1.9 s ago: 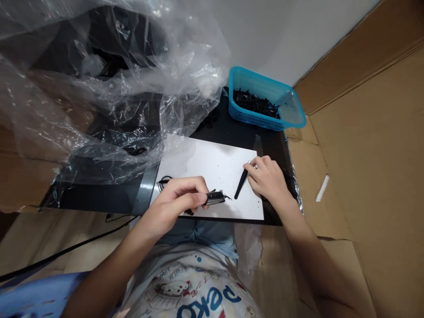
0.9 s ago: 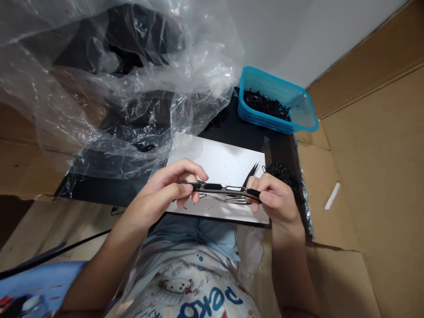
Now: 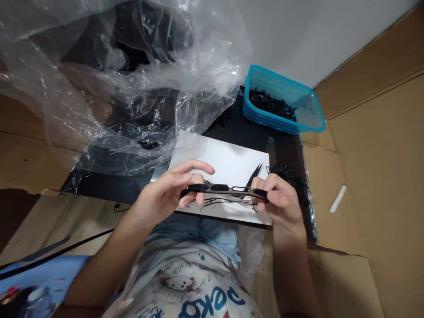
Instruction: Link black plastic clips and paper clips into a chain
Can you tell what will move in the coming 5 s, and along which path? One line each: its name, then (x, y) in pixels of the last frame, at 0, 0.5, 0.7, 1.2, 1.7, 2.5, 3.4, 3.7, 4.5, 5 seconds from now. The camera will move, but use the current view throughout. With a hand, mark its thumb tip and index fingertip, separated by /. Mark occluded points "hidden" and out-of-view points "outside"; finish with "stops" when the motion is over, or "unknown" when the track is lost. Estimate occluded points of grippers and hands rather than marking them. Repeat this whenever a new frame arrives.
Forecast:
tangled bunch of black clips and loops: (224, 192) (217, 190) (209, 190) (205, 186) (207, 188) (203, 184) (213, 185) (209, 187) (198, 192) (206, 190)
small black plastic clip: hidden hidden hidden hidden hidden (188, 166) (232, 183) (349, 86) hidden hidden
left hand: (198, 178)/(214, 176) (207, 190)/(206, 191) (207, 192)/(207, 194) (208, 188)/(209, 189) (208, 187)/(209, 190) (187, 163)/(188, 165) (204, 185)/(203, 176) (192, 180)/(194, 175) (193, 189)/(192, 193) (198, 179)/(197, 190)
right hand: (268, 193)/(267, 201) (244, 198)/(243, 192) (227, 196)/(222, 192) (216, 191)/(217, 201) (215, 189)/(215, 196) (229, 183)/(223, 194) (244, 180)/(238, 187) (340, 93)/(345, 95) (198, 197)/(199, 198) (214, 192)/(213, 196)

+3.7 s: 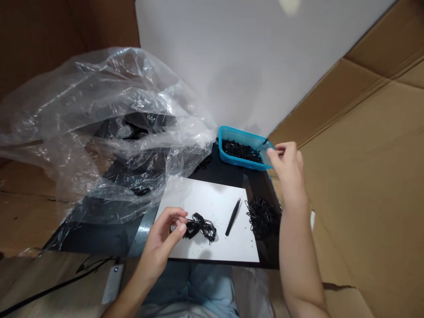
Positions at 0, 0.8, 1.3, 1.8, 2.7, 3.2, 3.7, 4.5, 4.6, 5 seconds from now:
tangled bunch of black clips and loops: (197, 227) (190, 234) (196, 230) (200, 233) (193, 234) (193, 235) (197, 228) (195, 229) (198, 231) (197, 224)
left hand: (183, 222)/(185, 217) (185, 231)/(184, 235) (188, 220)/(188, 231) (194, 230)/(192, 236) (194, 230)/(192, 236) (190, 231)/(187, 236) (188, 223)/(186, 218) (189, 229)/(195, 226) (184, 232)/(190, 229) (178, 226)/(179, 227)
right hand: (273, 154)/(277, 154) (189, 240)/(191, 240) (202, 231)/(202, 235) (206, 230)/(208, 235) (197, 235)/(201, 243) (197, 234)/(198, 242) (200, 222)/(199, 230) (199, 225)/(201, 232) (205, 219)/(207, 226) (203, 220)/(206, 229)

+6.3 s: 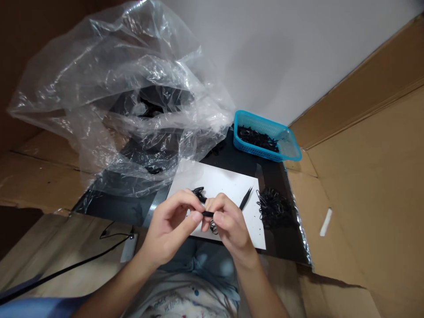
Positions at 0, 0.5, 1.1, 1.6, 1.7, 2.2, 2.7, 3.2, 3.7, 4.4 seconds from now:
tangled bunch of black clips and loops: (204, 203) (204, 203) (204, 203) (214, 233) (211, 238) (203, 227) (214, 228) (215, 227) (214, 233) (212, 233)
small black plastic clip: (207, 214) (236, 207) hidden hidden hidden hidden hidden hidden hidden hidden
small black plastic clip: hidden hidden hidden hidden hidden (200, 183) (204, 187) (202, 192) (204, 195) (204, 196)
left hand: (202, 213)/(205, 214) (196, 212)/(198, 209) (155, 257)/(158, 247) (167, 227)/(169, 222) (181, 204)/(183, 197) (203, 184)/(203, 190) (200, 190)/(199, 190) (198, 194)/(198, 194) (201, 197)/(202, 201) (204, 198)/(202, 201)
right hand: (213, 214)/(209, 219) (240, 211)/(236, 215) (240, 168)/(242, 172) (205, 188)/(201, 190) (208, 186)/(204, 188) (211, 179)/(209, 185) (227, 173)/(226, 174) (206, 195)/(215, 199) (206, 194)/(214, 199) (206, 196)/(212, 202)

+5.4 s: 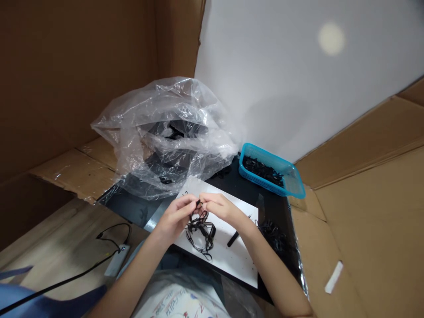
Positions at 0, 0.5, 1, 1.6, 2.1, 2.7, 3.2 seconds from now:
small black plastic clip: (198, 202) (177, 194) (190, 205) (192, 207) (196, 206) (190, 204) (200, 211)
left hand: (197, 201)/(198, 207) (177, 191)/(180, 194) (188, 204)/(189, 204) (194, 207)/(192, 212) (197, 212)/(194, 202) (190, 198)/(192, 203) (196, 209)/(195, 210)
right hand: (204, 207)/(203, 213) (207, 203)/(209, 210) (196, 210)/(198, 213) (199, 209)/(203, 216) (203, 206)/(206, 211) (231, 193)/(243, 202) (202, 213)/(208, 218)

